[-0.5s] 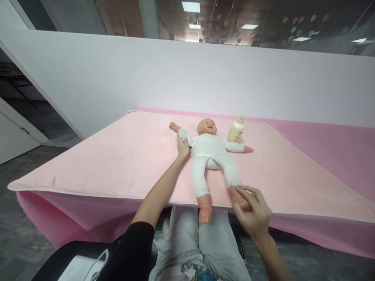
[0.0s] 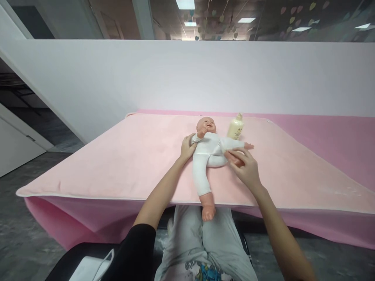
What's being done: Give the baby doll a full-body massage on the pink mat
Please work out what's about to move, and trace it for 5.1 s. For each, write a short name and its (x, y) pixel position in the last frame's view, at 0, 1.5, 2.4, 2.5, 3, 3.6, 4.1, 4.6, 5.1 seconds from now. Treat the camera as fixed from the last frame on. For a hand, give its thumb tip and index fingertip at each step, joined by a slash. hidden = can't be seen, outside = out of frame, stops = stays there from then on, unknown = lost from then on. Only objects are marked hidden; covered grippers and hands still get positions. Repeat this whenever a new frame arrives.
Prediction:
left hand: (196, 143)/(195, 134) (186, 137)/(183, 137) stops
right hand: (230, 160)/(227, 152) (238, 137)/(233, 137) (233, 138)/(230, 138) stops

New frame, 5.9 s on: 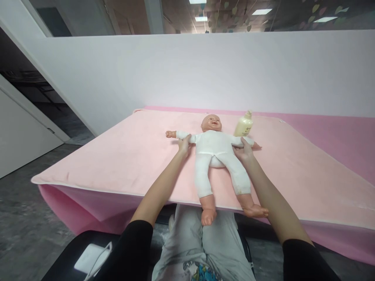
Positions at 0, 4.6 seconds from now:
right hand: (240, 138)/(238, 138) (248, 139)/(246, 136)

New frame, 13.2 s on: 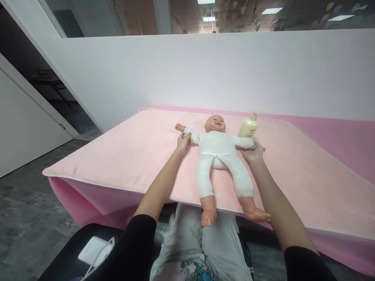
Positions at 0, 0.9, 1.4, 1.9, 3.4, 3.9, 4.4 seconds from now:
right hand: (253, 141)/(250, 138) (253, 142)/(250, 138) (253, 141)/(250, 137) (245, 141)/(258, 133) (249, 141)/(260, 138) unknown

